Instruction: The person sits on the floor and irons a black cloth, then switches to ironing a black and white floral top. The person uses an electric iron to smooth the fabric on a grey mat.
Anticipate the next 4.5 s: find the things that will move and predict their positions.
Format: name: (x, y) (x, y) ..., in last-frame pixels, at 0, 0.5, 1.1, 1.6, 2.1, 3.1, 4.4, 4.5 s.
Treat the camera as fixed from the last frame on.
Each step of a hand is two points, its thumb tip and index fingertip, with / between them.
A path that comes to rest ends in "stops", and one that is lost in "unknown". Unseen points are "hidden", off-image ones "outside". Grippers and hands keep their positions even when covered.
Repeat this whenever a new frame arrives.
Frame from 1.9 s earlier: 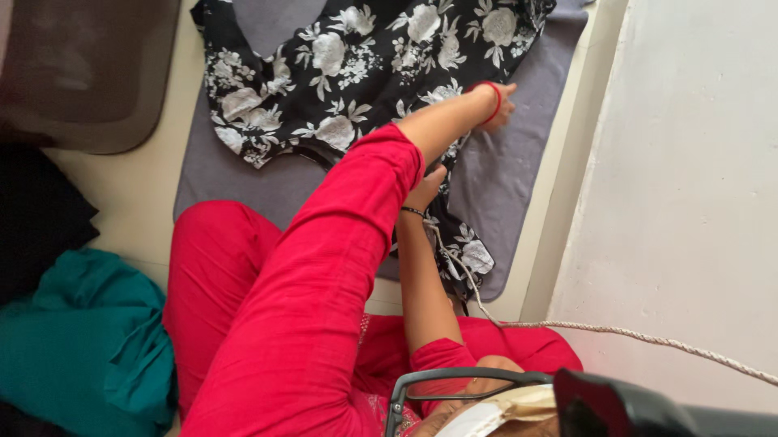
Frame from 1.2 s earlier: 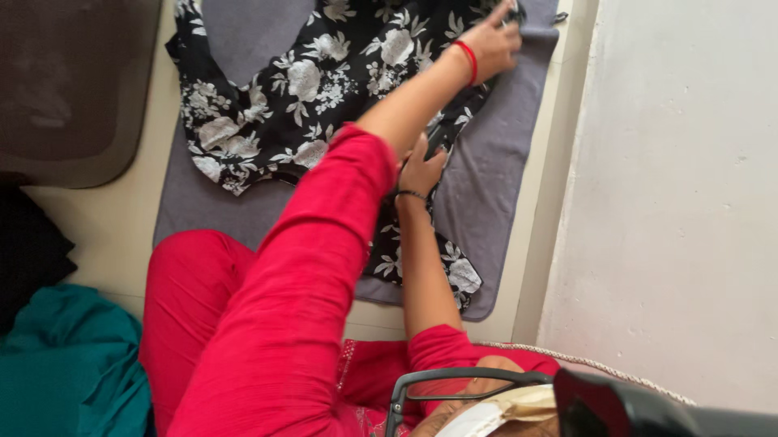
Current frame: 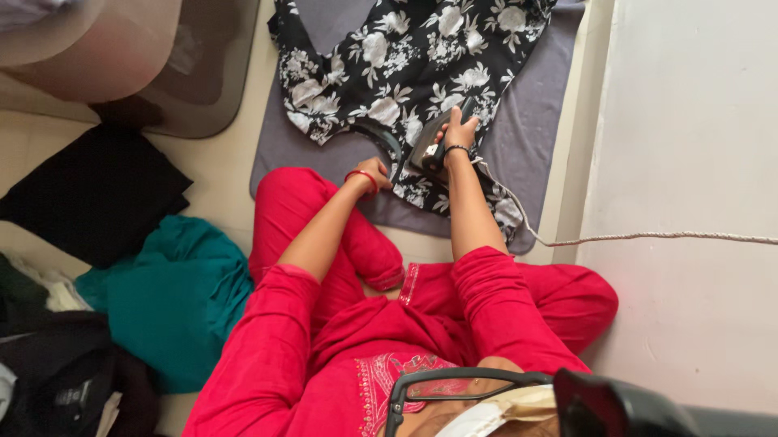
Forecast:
black electric iron: (440, 140) (428, 171) (455, 100) (424, 160) (433, 135) (413, 126) (403, 106) (386, 104)
black and white floral top: (419, 79) (425, 79) (419, 72) (422, 78) (424, 73) (421, 63) (413, 56) (411, 55)
left hand: (389, 184)/(381, 172) (379, 127)/(373, 125) (384, 128)/(385, 133) (354, 115)/(353, 127) (322, 108)/(318, 109) (297, 98)/(290, 87) (284, 95)/(279, 101) (283, 96)/(275, 99)
right hand: (455, 106)/(461, 113) (448, 135)/(451, 144) (475, 61)/(477, 73) (439, 121)/(443, 131) (448, 94)/(449, 106) (397, 114)/(411, 107) (384, 108)/(394, 90) (368, 108)/(376, 87)

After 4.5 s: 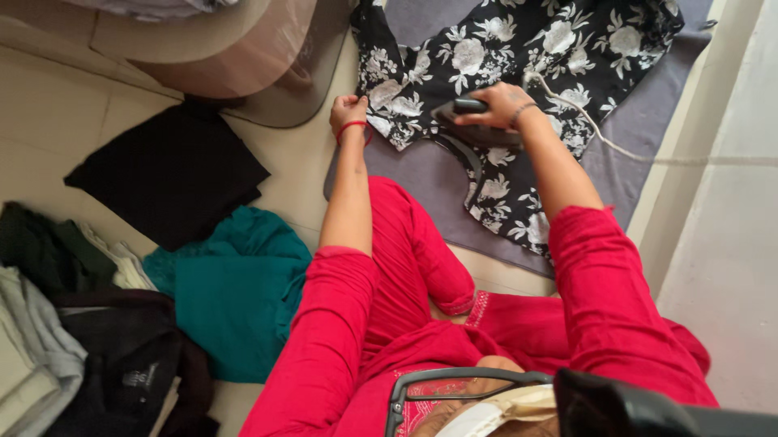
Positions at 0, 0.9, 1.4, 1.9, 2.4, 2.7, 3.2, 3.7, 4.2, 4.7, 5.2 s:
black electric iron: (477, 123) (407, 108) (411, 117) (438, 104) (435, 102) (474, 131) (512, 168) (573, 88) (612, 47) (574, 85) (602, 51)
black and white floral top: (511, 73) (534, 80) (534, 80) (534, 80) (534, 80) (534, 80) (534, 80) (521, 47) (520, 52) (529, 53) (525, 64)
left hand: (364, 98)/(354, 99) (347, 110)/(337, 101) (381, 117)/(366, 100) (394, 130)/(379, 112) (389, 126)/(374, 107) (408, 118)/(399, 98) (462, 41)/(454, 22) outside outside outside outside
right hand: (458, 125)/(467, 103) (399, 119)/(409, 97) (422, 131)/(418, 113) (439, 133)/(435, 111) (416, 109)/(437, 92) (463, 117)/(483, 113) (507, 153)/(515, 148) (604, 47)/(601, 69) outside/(646, 19) (615, 39)/(610, 62) (646, 5)/(634, 32)

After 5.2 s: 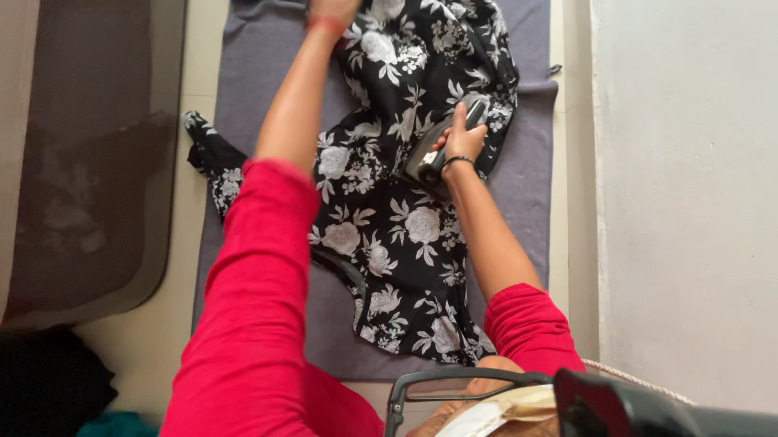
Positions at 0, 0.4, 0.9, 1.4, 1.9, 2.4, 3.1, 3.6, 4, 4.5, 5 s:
black electric iron: (442, 146) (440, 155) (399, 208) (390, 116) (403, 203) (398, 232) (389, 162) (363, 170) (385, 91) (357, 147) (336, 163)
black and white floral top: (389, 164) (386, 171) (377, 162) (371, 162) (384, 172) (383, 177) (380, 153) stops
left hand: outside (301, 163)/(280, 161) (269, 172)/(253, 165) (336, 234)/(324, 224) (283, 226)/(269, 238) (271, 246)/(272, 237) (279, 194)/(271, 179) (272, 190)/(270, 181) (284, 194)/(275, 176) (274, 195)/(275, 179) (317, 98)/(315, 97)
right hand: (459, 103)/(463, 122) (452, 113)/(457, 130) (405, 167)/(415, 179) (394, 70)/(404, 87) (399, 162)/(411, 172) (400, 191)/(410, 199) (399, 117)/(405, 134) (374, 119)/(381, 137) (397, 38)/(398, 60) (367, 93)/(375, 112) (352, 114)/(356, 129)

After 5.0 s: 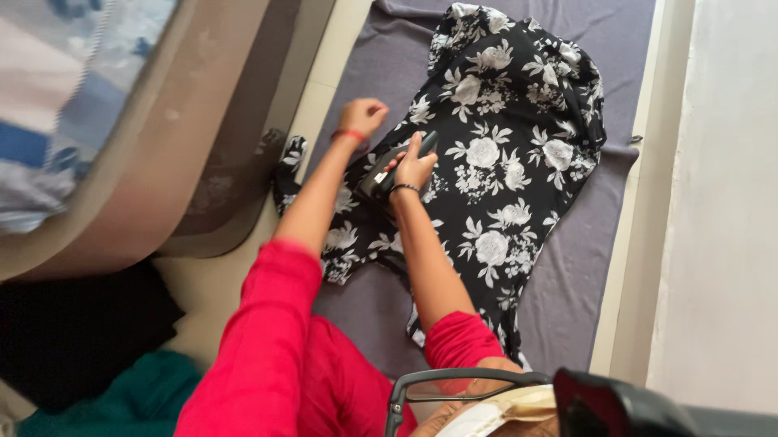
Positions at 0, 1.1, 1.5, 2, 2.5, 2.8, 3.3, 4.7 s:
black electric iron: (393, 172) (439, 101) (404, 144) (376, 180) (424, 115) (481, 143) (502, 170) (476, 140)
left hand: (385, 111)/(383, 110) (383, 109)/(372, 125) (337, 169)/(333, 164) (339, 178)/(324, 165) (389, 221)/(374, 179) (389, 226)/(374, 181) (381, 213)/(370, 182) (361, 201)/(355, 174)
right hand: (417, 132)/(417, 145) (460, 47)/(459, 67) (418, 97)/(421, 112) (385, 136)/(390, 150) (425, 76)/(434, 85) (490, 105)/(498, 115) (523, 132)/(521, 144) (474, 105)/(483, 111)

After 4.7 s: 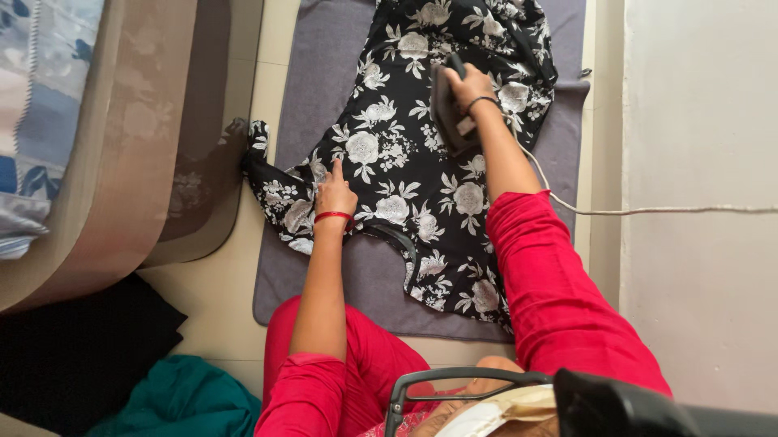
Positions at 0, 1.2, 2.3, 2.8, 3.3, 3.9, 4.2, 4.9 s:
black electric iron: (453, 107) (398, 130) (485, 248) (569, 245) (708, 203) (515, 216) (499, 213) (506, 217)
black and white floral top: (417, 146) (417, 146) (417, 146) (434, 160) (490, 156) (490, 158) (489, 150) (496, 147)
left hand: (346, 185)/(335, 159) (298, 161)/(279, 142) (417, 280)/(407, 268) (466, 286)/(456, 281) (621, 310)/(598, 277) (391, 241)/(390, 246) (402, 228)/(393, 234) (358, 254)/(352, 249)
right hand: (447, 71)/(457, 75) (380, 94)/(396, 103) (484, 221)/(497, 224) (575, 223)/(585, 224) (729, 236)/(762, 220) (523, 222)/(531, 214) (492, 242)/(503, 236) (505, 234)/(509, 230)

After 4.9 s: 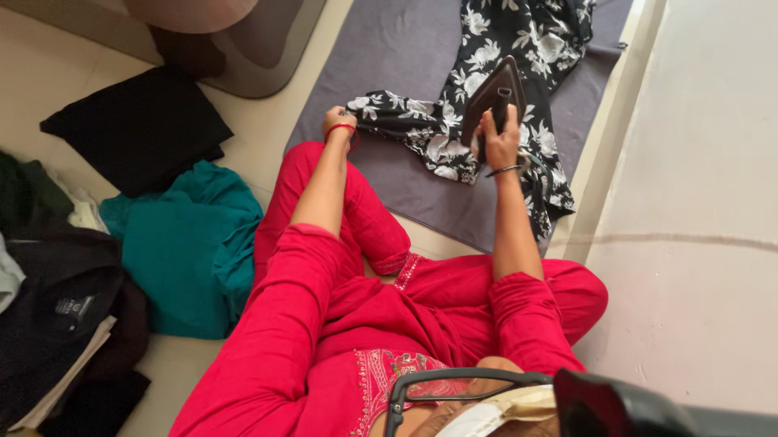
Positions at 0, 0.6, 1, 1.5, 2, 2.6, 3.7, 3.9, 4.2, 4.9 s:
black electric iron: (494, 107) (465, 144) (446, 157) (447, 153) (458, 153) (507, 177) (513, 203) stops
black and white floral top: (511, 79) (502, 90) (503, 92) (499, 90) (503, 92) (501, 96) (495, 104) (496, 104) (496, 103) (485, 103)
left hand: (353, 116)/(349, 111) (355, 83)/(352, 74) (345, 88)/(359, 75) (344, 97)/(334, 91) (345, 108)/(335, 100) (347, 84)/(344, 81) (350, 97)/(342, 95) (353, 95)/(345, 94) (359, 93)/(354, 92) (331, 121)/(326, 112)
right hand: (487, 112)/(492, 112) (464, 117)/(481, 138) (419, 138)/(443, 141) (423, 125)/(447, 130) (465, 122)/(468, 138) (552, 200)/(529, 191) (552, 233)/(537, 220) (537, 241)/(520, 240) (419, 176)/(428, 172) (409, 175)/(407, 168)

